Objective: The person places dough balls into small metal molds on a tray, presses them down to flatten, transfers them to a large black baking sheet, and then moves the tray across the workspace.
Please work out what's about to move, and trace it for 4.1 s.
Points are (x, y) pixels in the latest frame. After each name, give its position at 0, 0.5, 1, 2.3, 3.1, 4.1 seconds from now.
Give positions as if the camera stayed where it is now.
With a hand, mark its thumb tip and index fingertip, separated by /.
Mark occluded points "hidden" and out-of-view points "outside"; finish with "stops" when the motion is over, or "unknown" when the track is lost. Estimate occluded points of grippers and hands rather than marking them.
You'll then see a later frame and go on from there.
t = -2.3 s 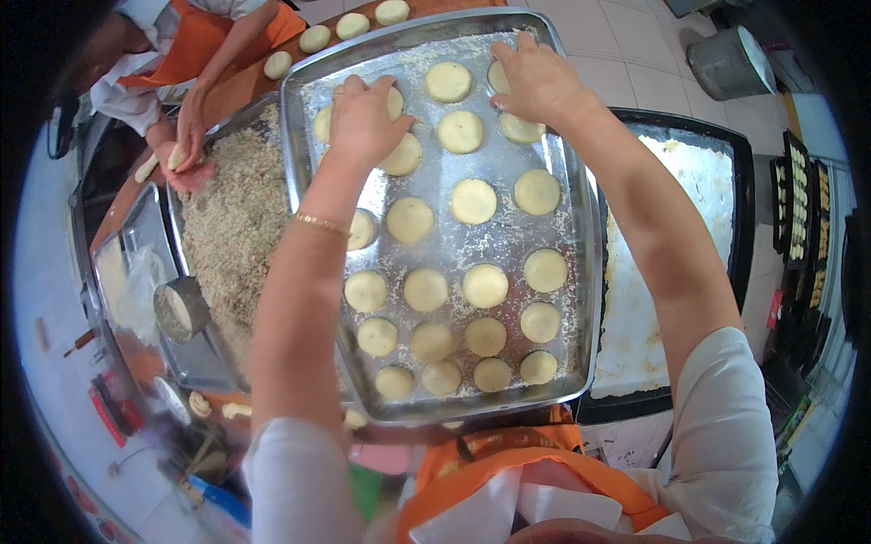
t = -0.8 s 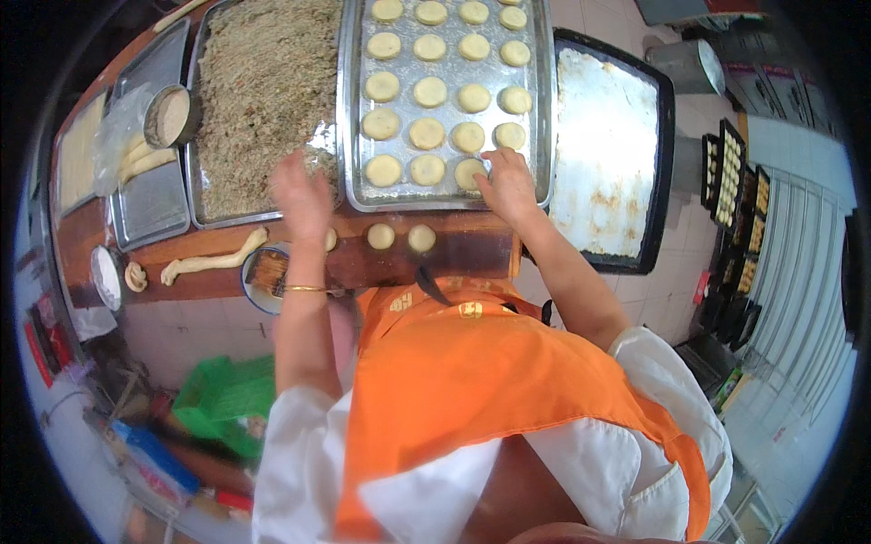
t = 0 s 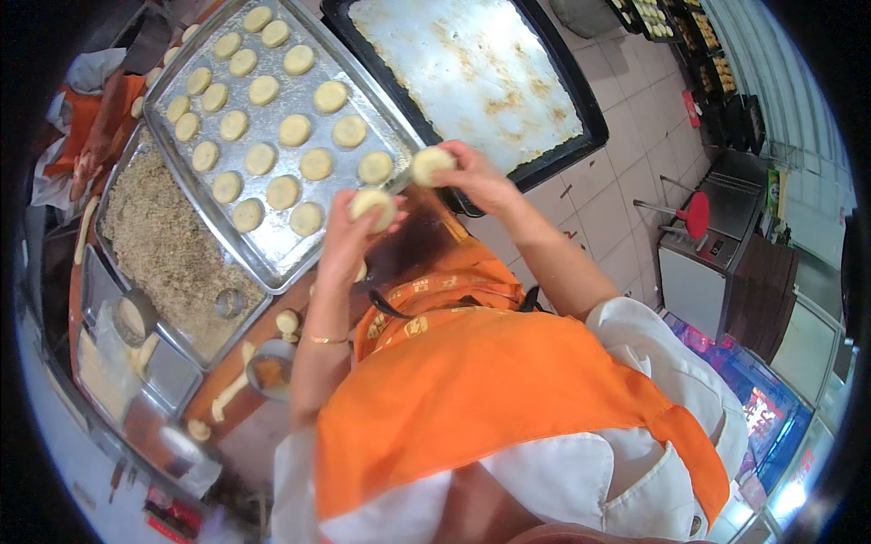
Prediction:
round dough disc: (372, 209) (466, 164) (479, 170) stops
round dough disc: (433, 166) (509, 158) (505, 156) hidden hidden (507, 157)
round dough disc: (306, 219) (306, 219) (306, 219) (389, 165) (532, 139) (539, 140)
round dough disc: (376, 167) (376, 167) (376, 167) (490, 118) (558, 124) (567, 125)
round dough disc: (248, 215) (248, 215) (248, 215) (248, 215) (248, 215) (323, 170)
round dough disc: (316, 163) (316, 163) (316, 163) (316, 163) (316, 163) (351, 143)
left hand: (376, 206)/(372, 190) (477, 190)/(477, 155) (479, 184)/(467, 149) (371, 162)/(382, 146) (524, 147)/(516, 125) (338, 181)/(326, 159)
right hand: (429, 176)/(428, 156) (512, 173)/(501, 146) (496, 164)/(488, 143) (497, 113)/(471, 102) (556, 128)/(555, 110) (361, 145)/(340, 136)

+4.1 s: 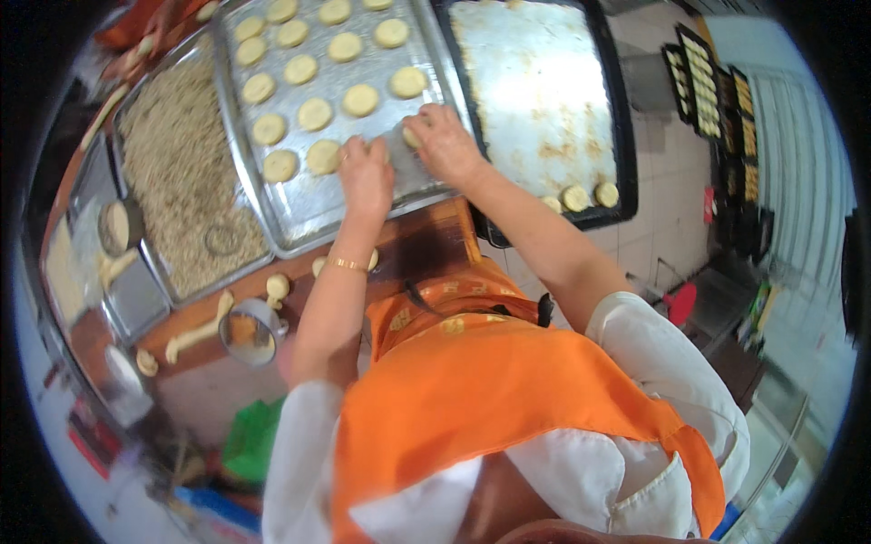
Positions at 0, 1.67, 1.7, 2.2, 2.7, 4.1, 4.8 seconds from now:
round dough disc: (377, 150) (510, 161) stops
round dough disc: (412, 135) hidden hidden hidden (553, 167) (543, 168) (540, 158)
round dough disc: (324, 156) (324, 156) (324, 156) (326, 154) (365, 152) (570, 156) (570, 156)
round dough disc: (407, 82) (407, 82) (407, 82) (399, 85) (427, 103) (599, 156) (599, 157)
left hand: (382, 165)/(381, 140) (427, 188)/(427, 164) (409, 187)/(407, 162) (334, 166)/(331, 140) (363, 152)/(360, 132) (536, 184)/(538, 155) (324, 134)/(324, 98)
right hand: (420, 140)/(404, 123) (518, 137)/(522, 114) (512, 133)/(516, 110) (411, 91)/(386, 78) (439, 104)/(425, 85) (600, 168)/(607, 148) (374, 120)/(349, 90)

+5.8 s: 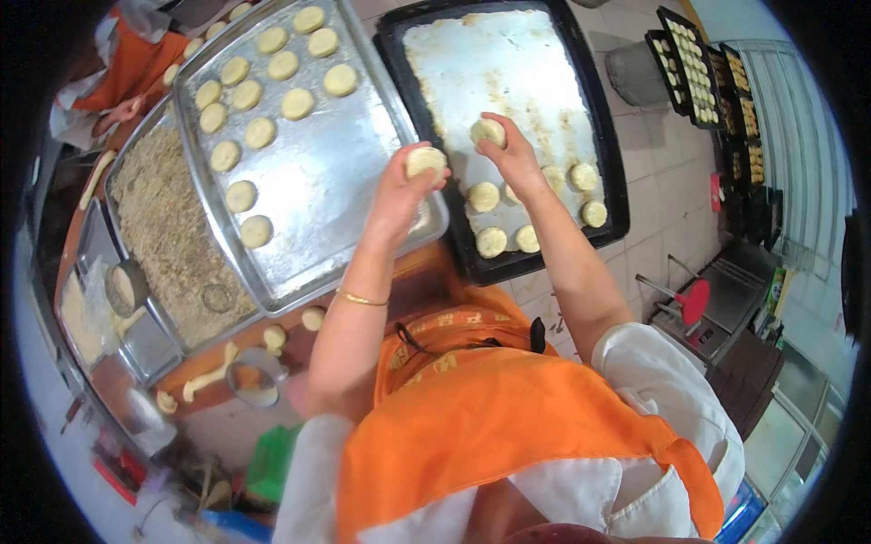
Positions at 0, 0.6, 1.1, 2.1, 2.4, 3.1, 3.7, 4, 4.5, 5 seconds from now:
round dough disc: (426, 163) (474, 159) stops
round dough disc: (487, 133) (507, 153) stops
round dough disc: (256, 231) (256, 231) (252, 226) (280, 247) (314, 234) (543, 142) stops
round dough disc: (241, 196) (241, 196) (241, 196) (304, 164) (331, 157) (567, 140) (580, 139) stops
round dough disc: (225, 155) (225, 155) (225, 155) (225, 155) (225, 155) (225, 155) (225, 155) (223, 158) (248, 168) (284, 176)
round dough disc: (340, 80) (340, 80) (340, 80) (340, 80) (340, 80) (340, 80) (340, 80) (340, 80) (344, 108) (366, 114)
left hand: (431, 169)/(426, 146) (466, 173)/(458, 148) (288, 227)/(262, 204) (298, 253)/(280, 229) (309, 230)/(309, 214) (540, 146)/(530, 128) (405, 146)/(395, 117) (254, 170)/(232, 145) (258, 173)/(247, 157) (252, 174)/(283, 152)
right hand: (475, 144)/(477, 122) (511, 157)/(516, 135) (365, 163)/(345, 135) (316, 172)/(296, 153) (346, 149)/(329, 140) (568, 143)/(573, 130) (531, 133)/(532, 106) (371, 113)/(350, 81) (354, 112)/(339, 93) (378, 99)/(354, 94)

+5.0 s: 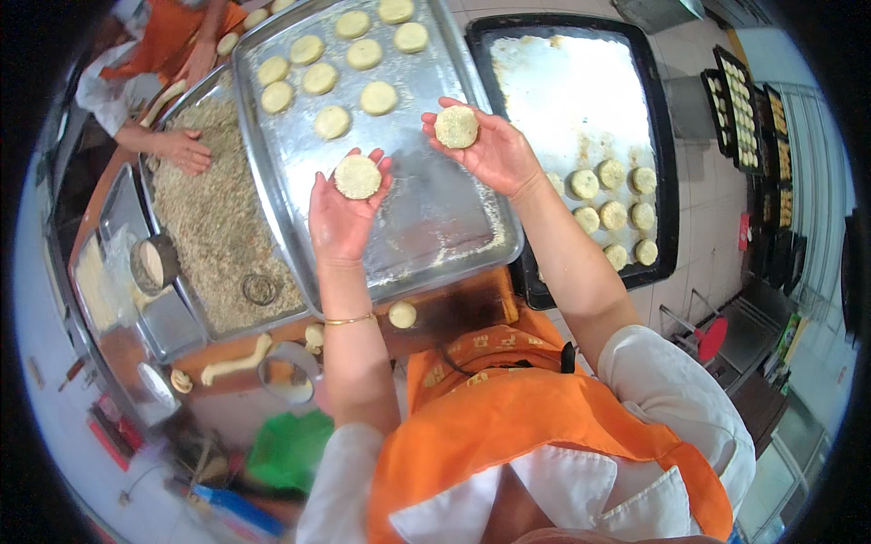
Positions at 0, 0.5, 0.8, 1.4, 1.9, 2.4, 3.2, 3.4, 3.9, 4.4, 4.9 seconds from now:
round dough disc: (357, 177) (539, 152) (524, 142) (537, 142) stops
round dough disc: (456, 126) (582, 147) (573, 138) (571, 138) (578, 141) stops
round dough disc: (332, 121) (332, 121) (332, 121) (332, 121) (330, 119) (323, 185) (601, 140) (611, 136) stops
round dough disc: (378, 97) (378, 97) (378, 97) (378, 97) (369, 101) (394, 144) (632, 134) (626, 140) (625, 137) (639, 143) (639, 143)
left hand: (320, 169)/(355, 150) (543, 149)/(531, 136) (524, 139)/(513, 128) (523, 144)/(515, 124) (339, 136)/(336, 103) (335, 189)/(322, 166) (599, 141)/(584, 123) (606, 138)/(593, 117) (561, 139)/(561, 118) (324, 120)/(302, 89) (294, 111)/(284, 89)
right hand: (471, 113)/(441, 102) (579, 143)/(577, 128) (570, 135)/(576, 126) (572, 134)/(577, 113) (388, 109)/(364, 88) (410, 152)/(389, 131) (631, 132)/(639, 128) (626, 137)/(636, 133) (631, 143)/(637, 133) (475, 82)/(468, 51) (414, 59)/(399, 36)

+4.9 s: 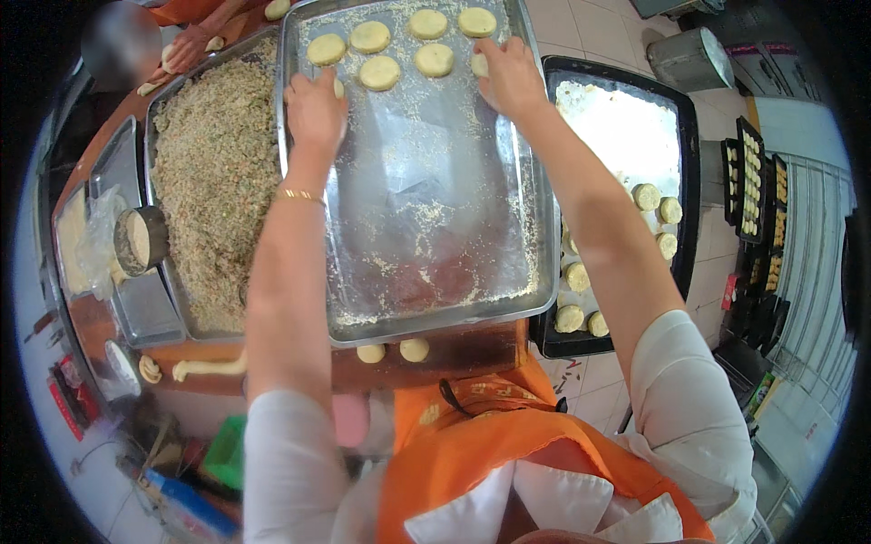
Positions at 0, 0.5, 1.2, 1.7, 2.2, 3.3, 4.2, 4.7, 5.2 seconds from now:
round dough disc: (331, 88) (401, 146) (572, 154) (583, 153) stops
round dough disc: (482, 64) (507, 90) (600, 160) (618, 164) stops
round dough disc: (380, 72) (380, 72) (380, 72) (380, 72) (386, 96) (536, 170) (645, 159) stops
round dough disc: (434, 60) (434, 60) (434, 60) (434, 60) (434, 60) (627, 150) (673, 170) stops
round dough disc: (370, 37) (370, 37) (370, 37) (370, 37) (370, 37) (370, 37) (370, 37) (355, 31) (375, 100)
left hand: (338, 99)/(333, 70) (384, 134)/(397, 117) (572, 152)/(559, 137) (512, 117)/(516, 85) (392, 108)/(389, 81) (535, 170)/(525, 150) (625, 146)/(630, 121) (364, 49)/(365, 19) (389, 115)/(390, 88)
right hand: (484, 78)/(476, 48) (527, 90)/(507, 70) (605, 159)/(612, 143) (618, 158)/(630, 134) (488, 105)/(485, 70) (626, 147)/(617, 133) (679, 179)/(690, 162) (640, 246)/(644, 225) (480, 67)/(466, 35)

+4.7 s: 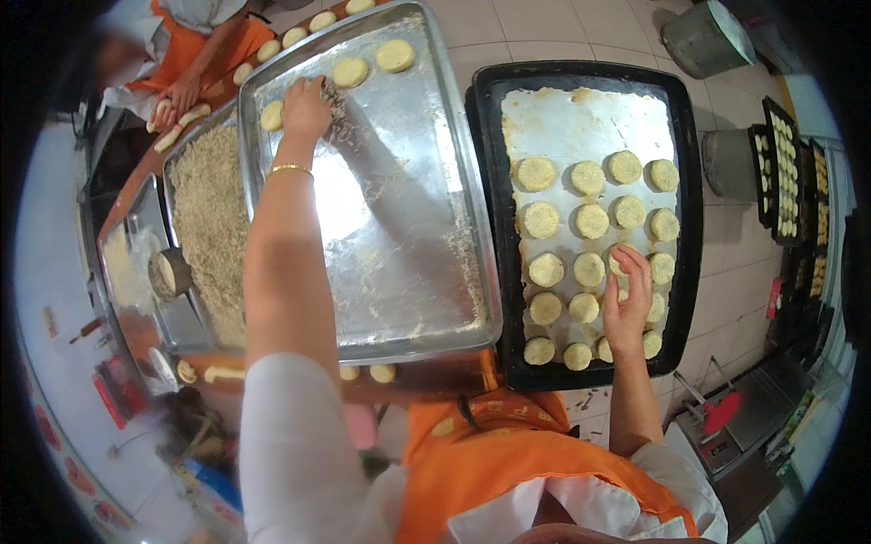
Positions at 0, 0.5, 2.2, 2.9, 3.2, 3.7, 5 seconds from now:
round dough disc: (308, 90) (320, 156) (533, 124) stops
round dough disc: (350, 72) (350, 72) (580, 134) (587, 135) stops
round dough disc: (395, 56) (395, 56) (395, 56) (411, 76) (395, 117) (338, 324) (361, 248)
round dough disc: (274, 116) (274, 116) (274, 116) (274, 116) (274, 116) (284, 109) (540, 247)
left hand: (327, 99)/(323, 71) (345, 162)/(341, 138) (530, 128)/(516, 107) (420, 85)/(407, 59) (407, 124)/(399, 109) (306, 318)/(339, 301) (365, 253)/(348, 235)
right hand: (614, 275)/(616, 251) (393, 111)/(369, 85) (579, 131)/(589, 111) (601, 271)/(600, 251) (538, 236)/(529, 215) (291, 113)/(280, 96) (572, 238)/(546, 213)

